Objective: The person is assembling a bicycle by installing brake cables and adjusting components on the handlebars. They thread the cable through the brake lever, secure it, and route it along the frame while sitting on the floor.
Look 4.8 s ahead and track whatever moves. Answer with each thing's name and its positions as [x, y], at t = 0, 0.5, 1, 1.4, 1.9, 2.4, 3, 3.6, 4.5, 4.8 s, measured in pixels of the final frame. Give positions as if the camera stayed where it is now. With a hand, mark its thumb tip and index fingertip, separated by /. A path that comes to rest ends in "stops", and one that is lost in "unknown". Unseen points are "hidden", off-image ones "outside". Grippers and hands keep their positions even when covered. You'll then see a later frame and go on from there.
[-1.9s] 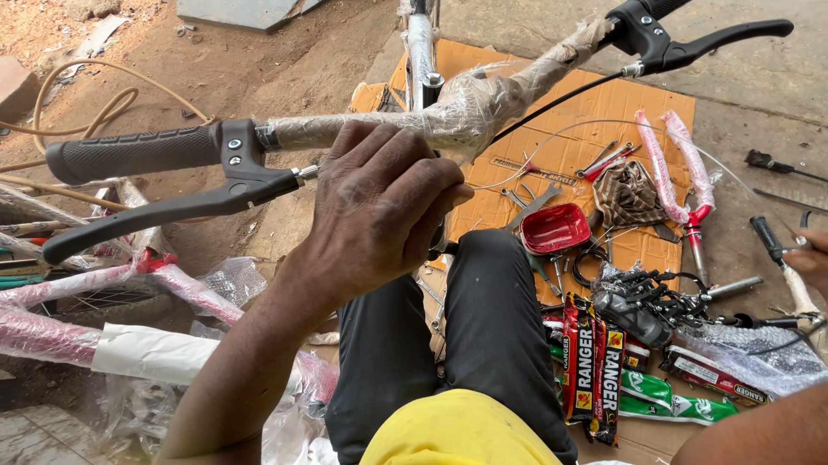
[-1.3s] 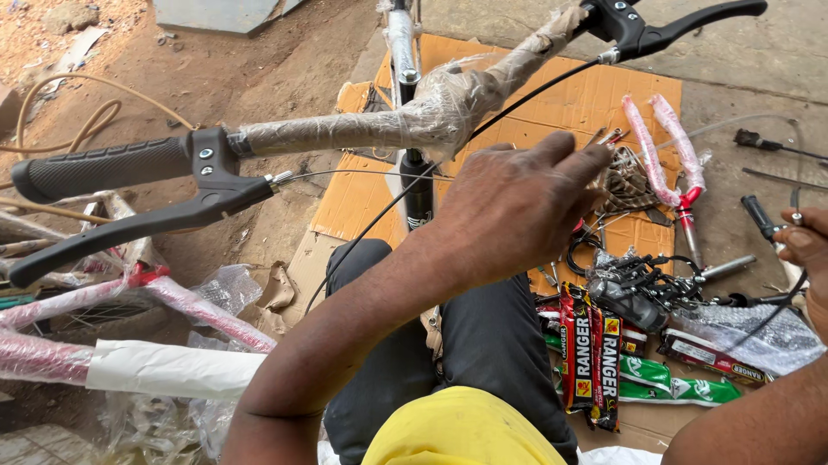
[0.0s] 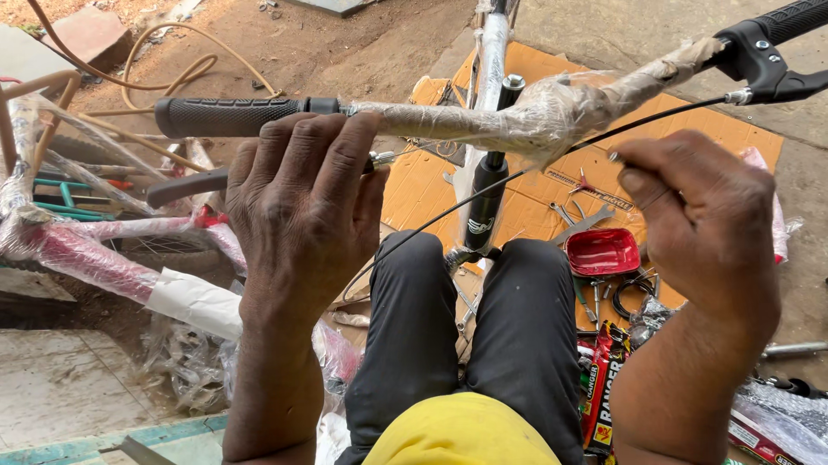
plastic-wrapped bicycle frame with handlebar: [494, 142] [487, 70] [487, 75] [499, 136] [499, 136] [499, 135] [497, 121] [488, 141] [517, 131] [553, 136]
short black brake cable: [617, 158] [398, 150] [391, 144] [511, 110] [511, 110] [511, 110] [511, 110] [511, 110] hidden hidden
red plastic tray: [602, 252] [602, 252] [602, 252] [602, 252] [602, 252] [620, 214] [635, 270] [661, 461] stops
white paper wrapping: hidden hidden hidden hidden hidden hidden hidden hidden [497, 173] [520, 176]
left hand: [381, 159]/[371, 118] [381, 146]/[365, 128] [373, 157]/[365, 116] [391, 177]/[391, 135] [488, 276]/[488, 263] [451, 138]/[455, 126] [417, 124]/[454, 132] [464, 139]/[461, 154] [495, 160]/[514, 154] [518, 163]/[534, 158]
right hand: [626, 168]/[620, 154] [404, 151]/[397, 139] [387, 158]/[395, 133] [420, 215]/[427, 182] [610, 251]/[615, 247] [604, 245]/[600, 251] [638, 300]/[638, 296] [745, 290]/[750, 279] [682, 126]/[707, 131] outside/[827, 309]

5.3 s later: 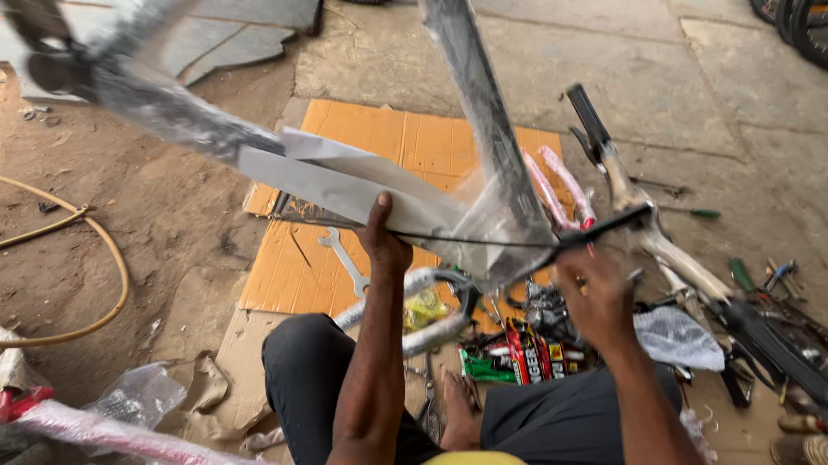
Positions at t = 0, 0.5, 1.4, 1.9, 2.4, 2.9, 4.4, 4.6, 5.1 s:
plastic-wrapped bicycle frame with handlebar: [414, 194] [395, 212] [465, 198] [460, 196] [470, 183] [439, 193] [460, 171] [455, 178] [467, 169]
long black brake cable: [446, 239] [446, 239] [446, 239] [443, 194] [440, 143] [414, 256] [389, 194] stops
white paper wrapping: [349, 183] [308, 194] [461, 156] [469, 159] [469, 153] [436, 174] [430, 163] [446, 154] [453, 151]
torn white paper strip: hidden hidden hidden hidden hidden hidden [429, 185] [550, 144] hidden
left hand: [384, 200]/[372, 179] [356, 205]/[335, 196] [426, 182]/[420, 161] [429, 186]/[426, 161] [429, 178]/[428, 149] [368, 299]/[367, 295] [354, 229]/[349, 194] [363, 227]/[350, 196] [356, 225]/[349, 186]
right hand: [556, 267]/[558, 266] [467, 71]/[476, 79] [491, 191]/[488, 195] [482, 199]/[471, 201] [473, 191]/[474, 191] [422, 210]/[421, 218] [431, 169]/[436, 162] [532, 131]/[533, 134] [407, 186]/[407, 166]

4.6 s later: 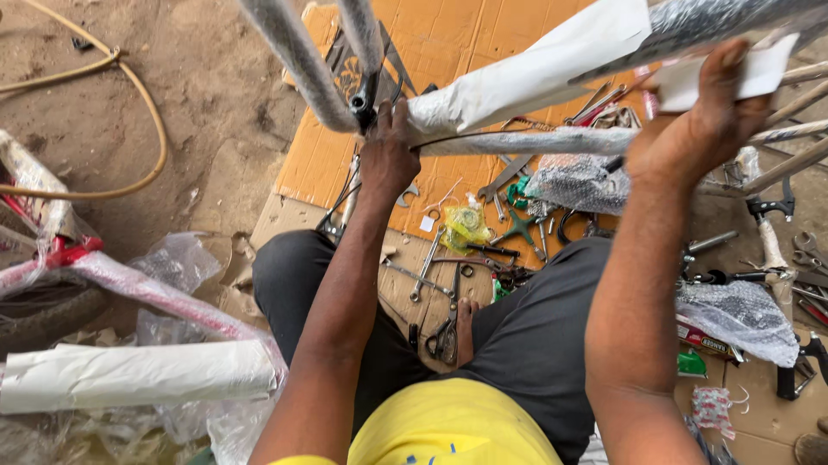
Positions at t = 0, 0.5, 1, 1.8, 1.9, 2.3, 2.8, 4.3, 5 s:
plastic-wrapped bicycle frame with handlebar: [543, 97] [564, 87] [550, 94] [556, 80] [560, 75] [570, 56] [527, 66] [576, 55] [521, 71]
white paper wrapping: [543, 67] [550, 54] [522, 80] [575, 55] [580, 48] [550, 32] [551, 0] [507, 194] [481, 137]
left hand: [411, 145]/[399, 102] [403, 140]/[399, 88] [415, 142]/[394, 97] [441, 143]/[420, 77] [457, 130]/[427, 63] [452, 125]/[420, 67] [448, 127]/[425, 68] [434, 133]/[421, 81] [438, 200]/[454, 167]
right hand: [704, 47]/[698, 49] [474, 102]/[479, 72] [487, 116]/[490, 100] [475, 88]/[471, 69] [461, 89]/[464, 72] [456, 51]/[460, 53] outside [452, 140]/[460, 143] [468, 116]/[469, 114]

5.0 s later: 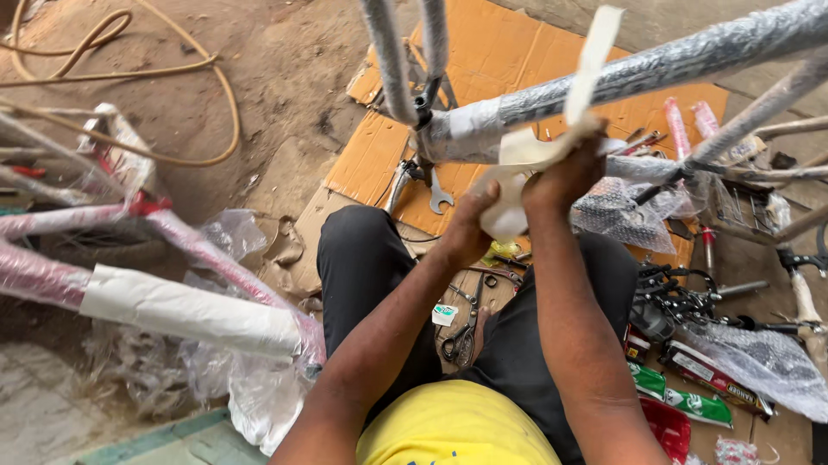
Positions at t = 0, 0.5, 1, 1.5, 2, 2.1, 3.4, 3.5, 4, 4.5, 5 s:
plastic-wrapped bicycle frame with handlebar: [608, 84] [608, 84] [608, 84] [608, 84] [608, 84] [608, 84] [608, 84] [608, 84] [565, 108] [546, 109] [563, 99]
long black brake cable: [417, 240] [417, 240] [485, 210] [524, 183] [449, 188] [444, 193] [435, 162] [435, 161] [429, 168] [351, 223] [355, 223]
white paper wrapping: [533, 161] [203, 203] [172, 378] stops
left hand: [493, 190]/[508, 172] [209, 230]/[202, 217] [60, 295]/[1, 315] [511, 200]/[513, 181] [383, 183]/[396, 176] [379, 189]/[396, 178] [428, 191]/[436, 187] [429, 192]/[435, 190] [427, 193]/[437, 188] [423, 195]/[435, 188] [419, 200]/[430, 192]
right hand: [530, 127]/[530, 128] [336, 232]/[333, 211] [509, 181]/[517, 182] [415, 267]/[419, 259] [499, 217]/[500, 212] [493, 216]/[495, 214] [524, 164]/[524, 157] [524, 153]/[516, 150] [502, 166]/[504, 169] [496, 160]/[484, 141] [498, 163]/[491, 148]

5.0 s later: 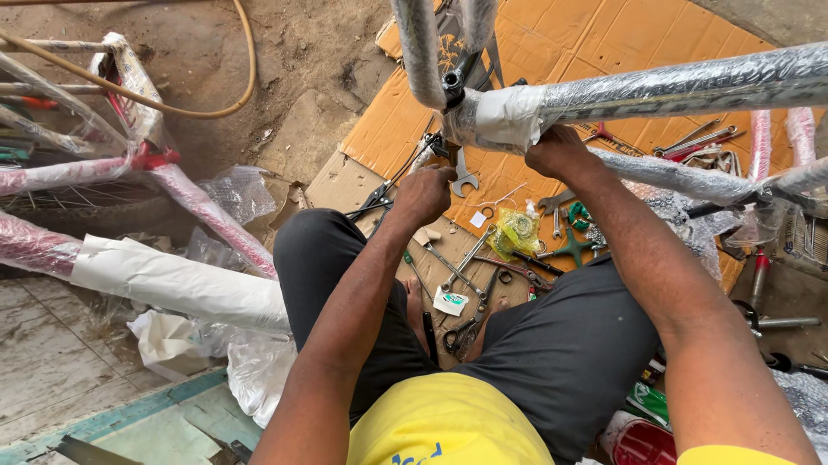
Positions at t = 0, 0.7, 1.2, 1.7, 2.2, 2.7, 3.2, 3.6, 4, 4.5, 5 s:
plastic-wrapped bicycle frame with handlebar: [634, 94] [639, 101] [643, 102] [645, 100] [645, 106] [636, 101] [653, 106] [650, 91] [656, 92] [666, 100] [652, 103]
long black brake cable: [369, 207] [384, 201] [378, 197] [406, 212] [402, 207] [399, 212] [411, 216] hidden hidden hidden hidden
left hand: [441, 185]/[454, 178] [461, 174]/[490, 153] [455, 161]/[466, 137] [473, 183]/[483, 146] [455, 172]/[470, 148] [467, 168]/[474, 140] [471, 179]/[475, 143] [470, 173]/[484, 149] [476, 150]/[473, 136] [503, 165]/[496, 161] [485, 174]/[481, 141]
right hand: [534, 150]/[528, 132] [545, 158]/[530, 140] [535, 158]/[543, 142] [520, 164]/[518, 149] [511, 171]/[509, 144] [531, 160]/[536, 148] [546, 149]/[544, 139] [538, 143]/[537, 135] [542, 142]/[535, 119] [540, 152]/[533, 142] [524, 133]/[531, 115]

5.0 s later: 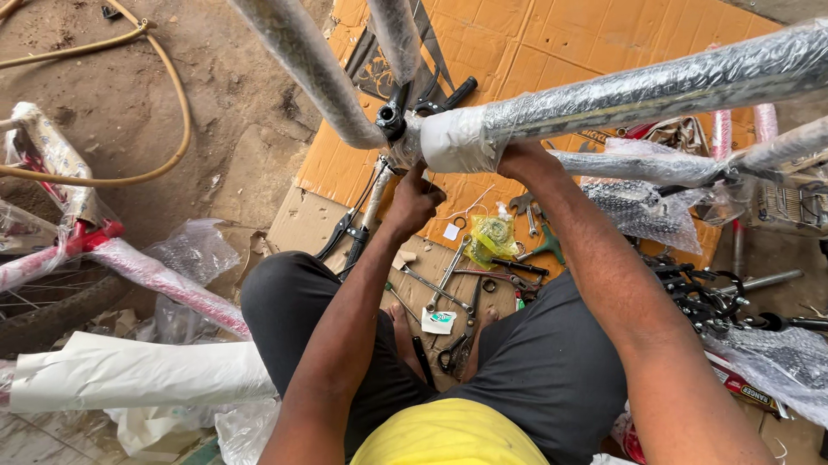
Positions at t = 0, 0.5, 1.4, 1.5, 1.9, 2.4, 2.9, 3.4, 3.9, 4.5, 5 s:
plastic-wrapped bicycle frame with handlebar: [595, 101] [584, 94] [578, 94] [579, 88] [589, 92] [590, 96] [591, 95] [589, 99] [591, 96] [599, 105] [605, 106]
long black brake cable: hidden [404, 188] [405, 186] [404, 182] [403, 182] [326, 245] hidden hidden hidden hidden hidden
left hand: [441, 197]/[430, 161] [399, 196]/[399, 194] [404, 193]/[402, 188] [402, 193]/[403, 190] [400, 191]/[401, 188] [400, 179]/[400, 176] [419, 176]/[427, 168] [422, 170]/[428, 164] [415, 173]/[420, 166] [422, 176]/[420, 171] [414, 181]/[414, 178]
right hand: [472, 144]/[476, 122] [477, 143]/[477, 121] [493, 154]/[485, 147] [492, 148]/[491, 143] [490, 148]/[489, 143] [495, 160]/[489, 150] [479, 149]/[477, 134] [475, 154]/[466, 135] [483, 155]/[470, 140] [465, 164]/[458, 148] [473, 165]/[467, 153]

